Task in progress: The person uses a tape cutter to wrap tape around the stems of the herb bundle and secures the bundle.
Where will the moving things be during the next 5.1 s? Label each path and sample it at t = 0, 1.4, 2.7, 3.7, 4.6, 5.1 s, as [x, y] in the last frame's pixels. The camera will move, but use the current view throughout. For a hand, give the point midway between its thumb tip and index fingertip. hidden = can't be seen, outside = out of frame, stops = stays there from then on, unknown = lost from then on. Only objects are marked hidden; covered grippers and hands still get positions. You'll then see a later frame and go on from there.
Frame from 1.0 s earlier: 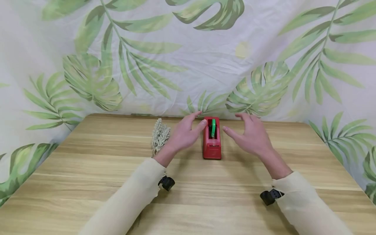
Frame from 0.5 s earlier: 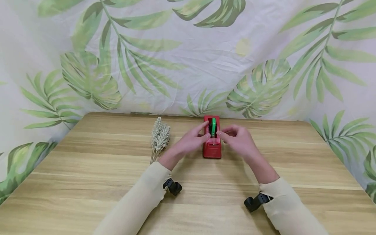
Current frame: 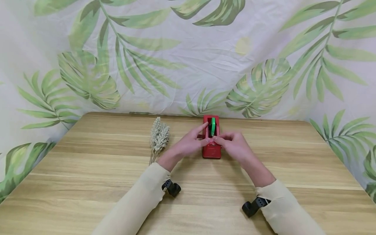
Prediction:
right hand: [207, 138] [206, 138] [205, 141] [206, 142] [208, 147] [209, 149]

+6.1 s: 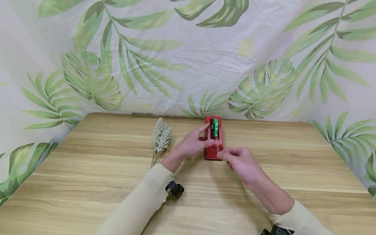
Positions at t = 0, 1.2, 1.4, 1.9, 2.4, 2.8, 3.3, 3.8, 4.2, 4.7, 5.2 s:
clear adhesive tape strip: [217, 143] [218, 145] [218, 146] [217, 149] [217, 151] [217, 152] [217, 153] stops
left hand: [205, 131] [204, 131] [204, 131] [204, 131] [204, 131] [204, 131] [204, 131] [204, 130] [204, 131] [203, 130] [183, 133]
right hand: [211, 154] [211, 158] [211, 160] [211, 165] [210, 170] [211, 173] [212, 174] [213, 177] stops

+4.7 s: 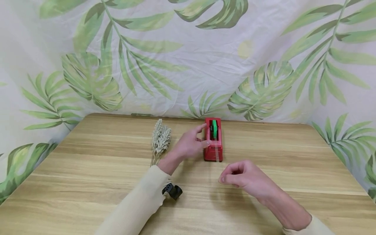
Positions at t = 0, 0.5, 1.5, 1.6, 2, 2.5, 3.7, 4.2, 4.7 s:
dried herb bundle: [157, 151] [157, 151] [157, 151] [157, 151] [157, 154] [157, 153] [157, 142] [162, 144] [165, 143]
left hand: [202, 131] [183, 134] [148, 156] [148, 157] [150, 158] [150, 158] [147, 149] [149, 149] [147, 152]
right hand: [213, 179] [215, 179] [214, 180] [214, 180] [214, 180] [215, 180] [216, 177] [217, 177] [219, 172]

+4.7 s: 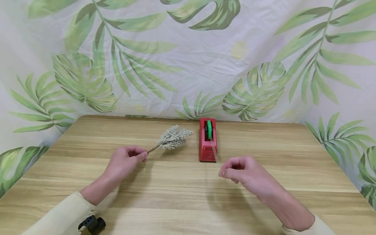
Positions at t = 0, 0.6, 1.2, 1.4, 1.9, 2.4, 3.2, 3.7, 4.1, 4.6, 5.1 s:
dried herb bundle: [159, 145] [167, 156] [207, 152] [220, 153] [237, 156] [236, 146] [234, 146] [237, 144] [236, 145] [237, 147] [236, 149]
clear adhesive tape strip: [215, 152] [219, 140] [216, 131] [216, 131] [216, 132] [215, 132] [213, 134] [213, 138] [213, 141] stops
left hand: [141, 154] [149, 156] [187, 156] [198, 157] [210, 158] [204, 152] [203, 149] [202, 150] [201, 150] [201, 153] [200, 154]
right hand: [214, 173] [220, 148] [213, 136] [214, 135] [213, 137] [212, 140] [209, 143] [209, 149] [208, 154] [207, 155] [209, 157]

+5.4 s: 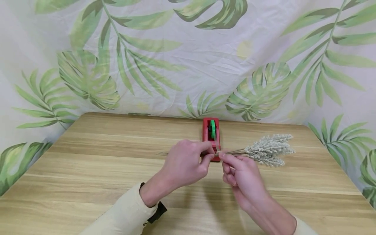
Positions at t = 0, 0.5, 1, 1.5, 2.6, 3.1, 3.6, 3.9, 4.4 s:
dried herb bundle: [241, 152] [240, 155] [237, 160] [234, 164] [232, 168] [233, 164] stops
clear adhesive tape strip: [217, 144] [216, 144] [216, 148] [217, 150] stops
left hand: [204, 157] [204, 160] [203, 159] [205, 162] [204, 168] [204, 164] stops
right hand: [211, 156] [209, 156] [205, 169] [219, 157] [220, 169] [218, 165] stops

